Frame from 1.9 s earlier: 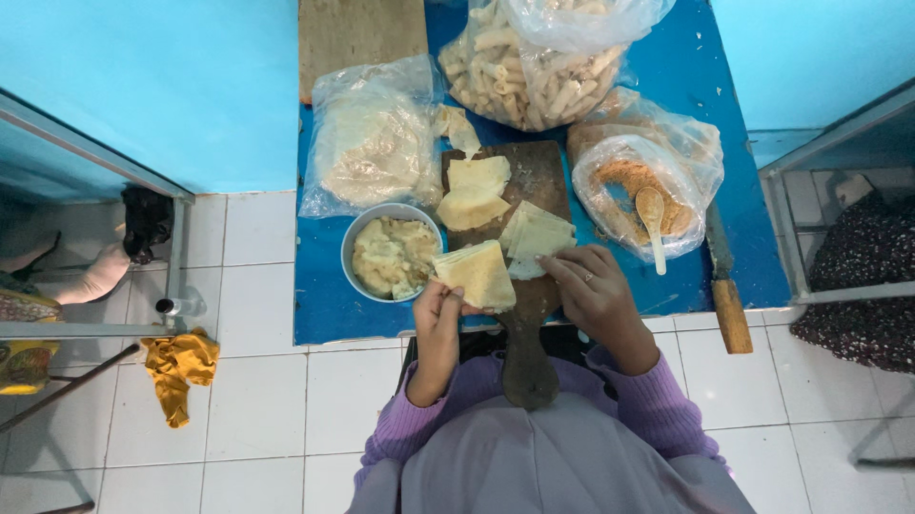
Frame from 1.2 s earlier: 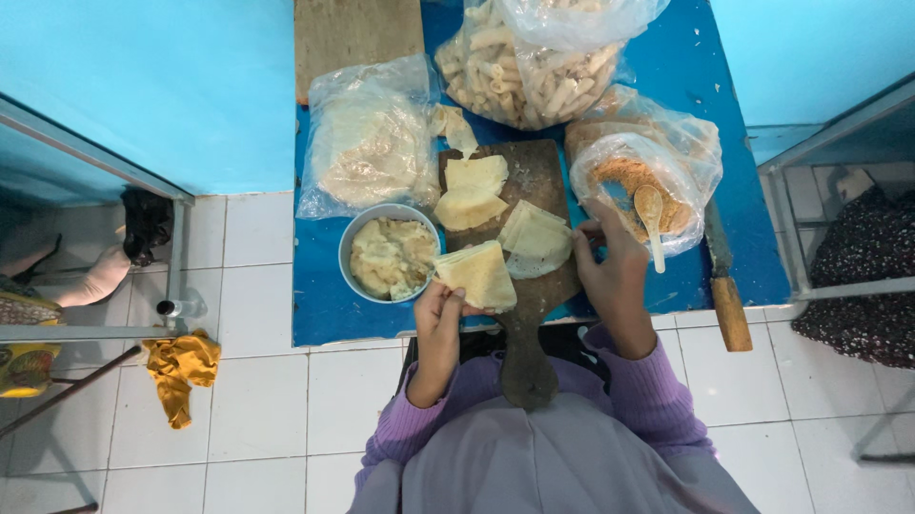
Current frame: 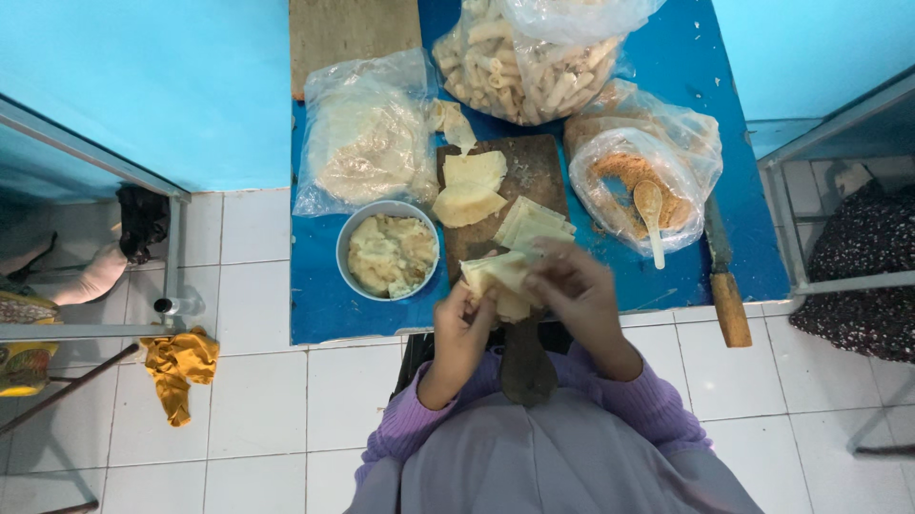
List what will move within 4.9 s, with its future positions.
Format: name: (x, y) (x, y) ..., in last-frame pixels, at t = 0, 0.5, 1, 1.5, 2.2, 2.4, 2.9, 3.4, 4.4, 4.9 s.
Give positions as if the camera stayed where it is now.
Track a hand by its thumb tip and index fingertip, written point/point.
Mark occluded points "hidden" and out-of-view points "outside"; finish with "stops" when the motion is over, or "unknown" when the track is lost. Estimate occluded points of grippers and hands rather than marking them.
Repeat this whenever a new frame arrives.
stack of pale yellow pastry wrappers: (495, 278) (474, 277) (488, 268) (489, 270) (471, 270) (475, 271) (493, 273) (498, 279) (474, 282) (479, 233)
thin pastry wrapper sheet: (515, 271) (530, 252) (544, 254) (544, 254) hidden hidden hidden hidden hidden hidden
thin pastry wrapper sheet: hidden hidden hidden (511, 262) (534, 263) (537, 265) (551, 259) hidden hidden hidden
thin pastry wrapper sheet: hidden hidden hidden hidden hidden hidden hidden (515, 269) (542, 278) (542, 278)
left hand: (496, 293)/(492, 257) (468, 284)/(465, 253) (473, 299)/(476, 256) (496, 302)/(495, 264) (464, 288)/(459, 251) (465, 292)/(461, 252) (483, 319)/(486, 261) (507, 314)/(494, 264) (470, 296)/(464, 265) (455, 296)/(429, 253)
right hand: (535, 279)/(539, 240) (565, 270)/(550, 258) (542, 291)/(551, 271) (510, 300)/(511, 278) (556, 280)/(555, 270) (556, 288)/(555, 276) (506, 316)/(521, 284) (518, 302)/(530, 261) (583, 298)/(574, 276) (501, 240)/(514, 166)

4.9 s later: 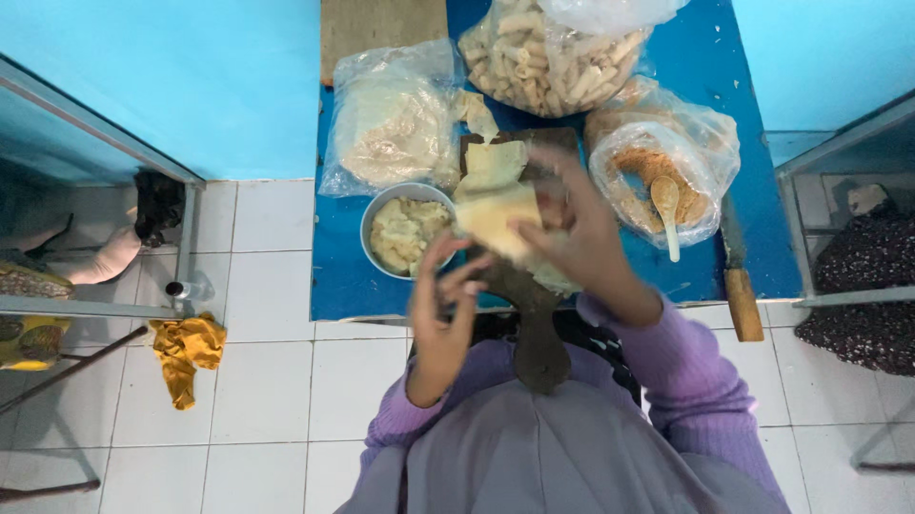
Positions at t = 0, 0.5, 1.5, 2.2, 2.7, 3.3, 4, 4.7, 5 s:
stack of pale yellow pastry wrappers: (496, 221) (501, 149) stops
left hand: (470, 284)/(445, 240) (464, 280)/(378, 206) (455, 269)/(372, 204) (452, 264)/(368, 201) (544, 293)/(547, 264) (539, 287)/(543, 266) stops
right hand: (516, 230)/(533, 158) (460, 265)/(440, 238) (472, 265)/(453, 260) (484, 253)/(449, 247) (584, 260)/(564, 243) (558, 272)/(573, 243) (565, 274)/(550, 231) (548, 237)/(542, 208) (544, 224)/(540, 196)

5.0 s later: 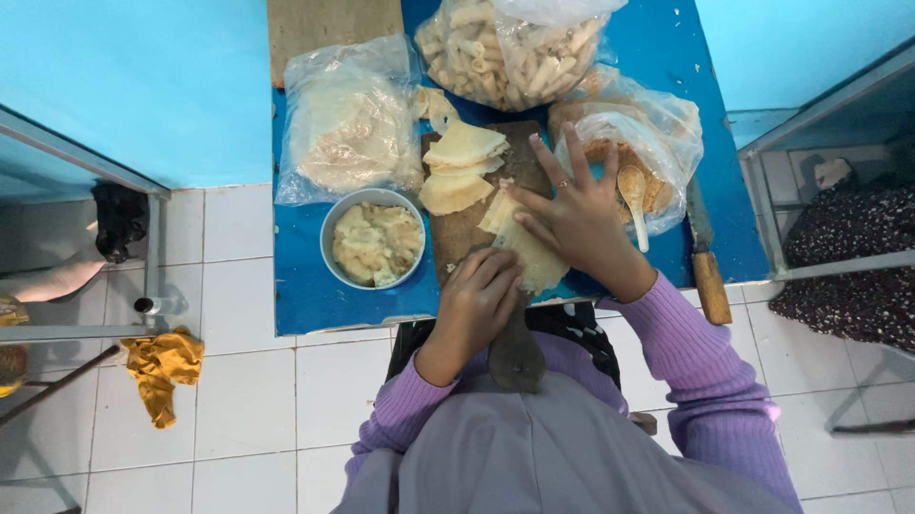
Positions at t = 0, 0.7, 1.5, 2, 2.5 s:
right hand: (516, 219)/(511, 191) (550, 226)/(530, 220) (542, 238)/(532, 216) (542, 242)/(540, 217) (550, 249)/(554, 230)

